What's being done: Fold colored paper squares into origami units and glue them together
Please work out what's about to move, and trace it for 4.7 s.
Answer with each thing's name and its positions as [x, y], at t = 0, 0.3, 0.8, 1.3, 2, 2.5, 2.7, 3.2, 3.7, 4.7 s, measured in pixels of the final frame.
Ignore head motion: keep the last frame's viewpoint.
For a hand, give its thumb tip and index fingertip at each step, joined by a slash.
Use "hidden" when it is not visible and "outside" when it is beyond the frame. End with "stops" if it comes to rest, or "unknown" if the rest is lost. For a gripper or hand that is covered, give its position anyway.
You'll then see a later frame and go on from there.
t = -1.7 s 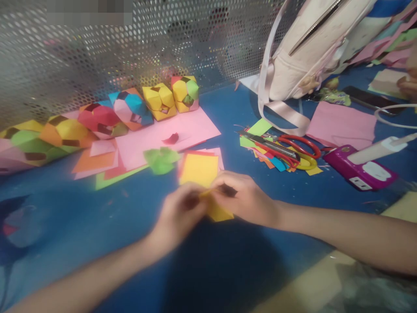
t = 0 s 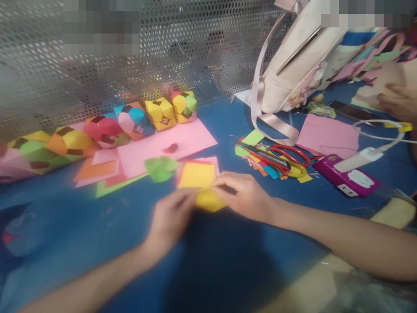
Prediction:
left hand: [195, 197]/[200, 198] [201, 201]/[203, 202] [201, 199]/[198, 203] [205, 204]/[198, 198] [207, 201]/[203, 200] [205, 199]/[204, 201] [203, 197]/[199, 198] [202, 198]/[200, 199] [207, 200]/[206, 204] [202, 198]/[203, 201]
right hand: [215, 189]/[211, 193] [213, 192]/[209, 196] [209, 199]/[205, 193] [210, 199]/[205, 188] [217, 182]/[214, 195] [213, 188]/[216, 196] [210, 194]/[222, 201] [210, 193]/[224, 200] [214, 194]/[218, 199] [207, 199]/[209, 202]

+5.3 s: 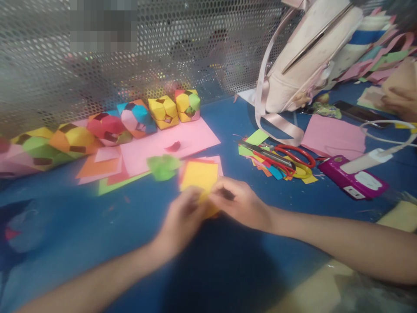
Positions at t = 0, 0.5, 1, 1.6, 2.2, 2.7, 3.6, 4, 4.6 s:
folded yellow origami unit: [208, 204] [208, 203] [207, 202] [206, 204] [208, 208] [212, 213] [204, 199] [209, 205] [206, 201]
left hand: [209, 201]/[208, 202] [207, 200]/[206, 201] [205, 198]/[205, 201] [205, 199]/[206, 202] [210, 201]/[212, 206] [214, 207]/[217, 214] [203, 196]/[203, 198] stops

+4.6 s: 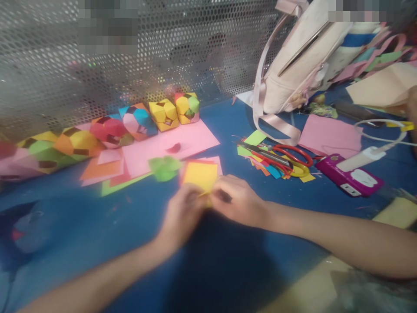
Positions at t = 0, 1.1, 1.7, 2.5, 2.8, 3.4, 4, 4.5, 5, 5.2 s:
right hand: [212, 195]/[217, 202] [210, 199]/[213, 199] [214, 194]/[217, 200] [225, 174]/[219, 168] [217, 180]/[216, 182] [213, 191]/[216, 198] [212, 190]/[213, 196] [213, 191]/[214, 200] [213, 192]/[212, 199] [211, 192]/[210, 192]

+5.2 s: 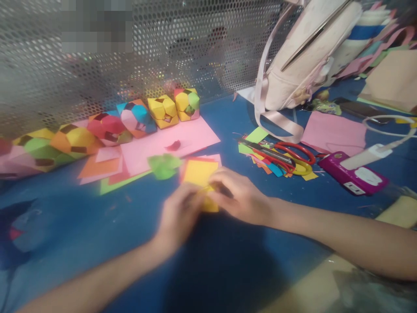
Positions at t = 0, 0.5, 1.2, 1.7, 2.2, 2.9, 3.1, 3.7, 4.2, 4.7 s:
folded yellow origami unit: [209, 200] [206, 198] [203, 197] [203, 199] [203, 198] [207, 199] [204, 200] [215, 212] [203, 207] [186, 190]
yellow paper square: [201, 174] [201, 174] [201, 174] [201, 174] [201, 174] [201, 174] [201, 174] [200, 176] [205, 173] [216, 159]
red paper square: [201, 158] [201, 158] [201, 158] [201, 158] [201, 158] [201, 158] [201, 158] [201, 158] [189, 171] [202, 173]
left hand: [203, 196]/[205, 197] [201, 196]/[201, 197] [203, 196]/[201, 196] [199, 198]/[200, 195] [204, 196]/[202, 190] [204, 197]/[205, 197] [201, 196]/[202, 197] [207, 209]/[212, 209] [199, 203]/[205, 198] [179, 186]/[184, 180]
right hand: [211, 191]/[211, 191] [211, 192]/[217, 200] [211, 196]/[214, 199] [213, 194]/[216, 201] [214, 192]/[218, 201] [215, 190]/[220, 200] [213, 195]/[222, 204] [216, 182]/[211, 185] [214, 183]/[213, 180] [226, 165]/[223, 171]

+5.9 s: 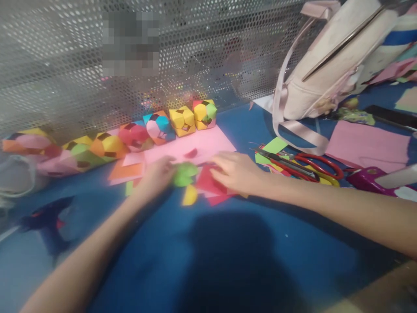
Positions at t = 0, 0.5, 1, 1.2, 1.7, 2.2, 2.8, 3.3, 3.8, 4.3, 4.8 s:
folded green origami unit: [191, 170] [197, 160] [205, 158] hidden hidden hidden hidden hidden hidden [207, 147] [199, 149]
folded green origami unit: [179, 171] [176, 165] [179, 166] [180, 166] [182, 159] [188, 158] [188, 158] [189, 158] [187, 152] stops
folded green origami unit: [183, 180] [183, 180] [183, 180] [183, 180] [183, 180] [186, 178] [183, 170] [190, 172] [190, 169] [190, 166] [186, 165]
folded red origami unit: [191, 154] [191, 154] [191, 154] [191, 155] [195, 157] [202, 156] [205, 149] [206, 150] [205, 150] [204, 160] [204, 160]
left hand: [177, 169]/[177, 163] [171, 165]/[171, 165] [174, 165]/[173, 159] [176, 166]/[176, 160] [177, 162]/[180, 157] [183, 178]/[183, 177] [176, 167]/[182, 161] [182, 173]/[192, 165] [184, 168]/[188, 159] [188, 164]/[188, 159] [181, 165]/[184, 158]
right hand: [211, 172]/[210, 171] [201, 155]/[208, 162] [206, 150]/[203, 148] [193, 155]/[191, 155] [199, 163]/[198, 163] [206, 161]/[205, 163] [208, 152]/[207, 154] [216, 156]/[214, 159] [213, 156]/[212, 161] [211, 143]/[210, 144] [203, 142]/[205, 147]

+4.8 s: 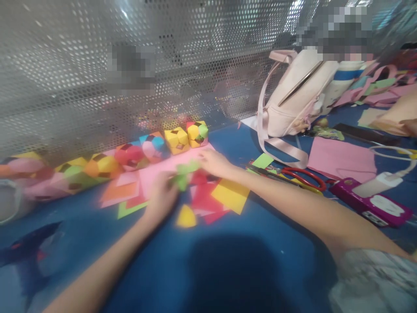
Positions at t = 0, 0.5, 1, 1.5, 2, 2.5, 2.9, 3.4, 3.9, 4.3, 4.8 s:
folded yellow origami unit: [186, 217] [186, 217] [186, 217] [187, 214] [184, 205] [185, 203] [187, 199] [187, 197] [187, 198] [220, 248] [211, 236]
yellow paper square: [231, 196] [231, 196] [231, 196] [231, 196] [231, 196] [231, 196] [231, 196] [231, 196] [230, 204] [235, 201] [239, 191]
folded red origami unit: [199, 177] [203, 171] [209, 167] [209, 166] [208, 163] [209, 162] [203, 166] stops
left hand: [176, 182]/[179, 175] [177, 182]/[181, 177] [174, 202]/[186, 197] [184, 208]/[190, 210] [184, 199]/[184, 204] [184, 196]/[183, 196] [187, 193]/[185, 194] [188, 193]/[188, 193] [189, 196]/[190, 195] [220, 238]/[226, 243] [217, 227]/[218, 236]
right hand: [197, 159]/[200, 164] [206, 168]/[203, 169] [211, 163]/[206, 162] [214, 164]/[208, 163] [211, 185]/[210, 186] [212, 164]/[210, 160] [200, 170]/[197, 170] [194, 178]/[192, 183] [232, 229]/[218, 200] [231, 214]/[220, 212] [247, 185]/[243, 192]

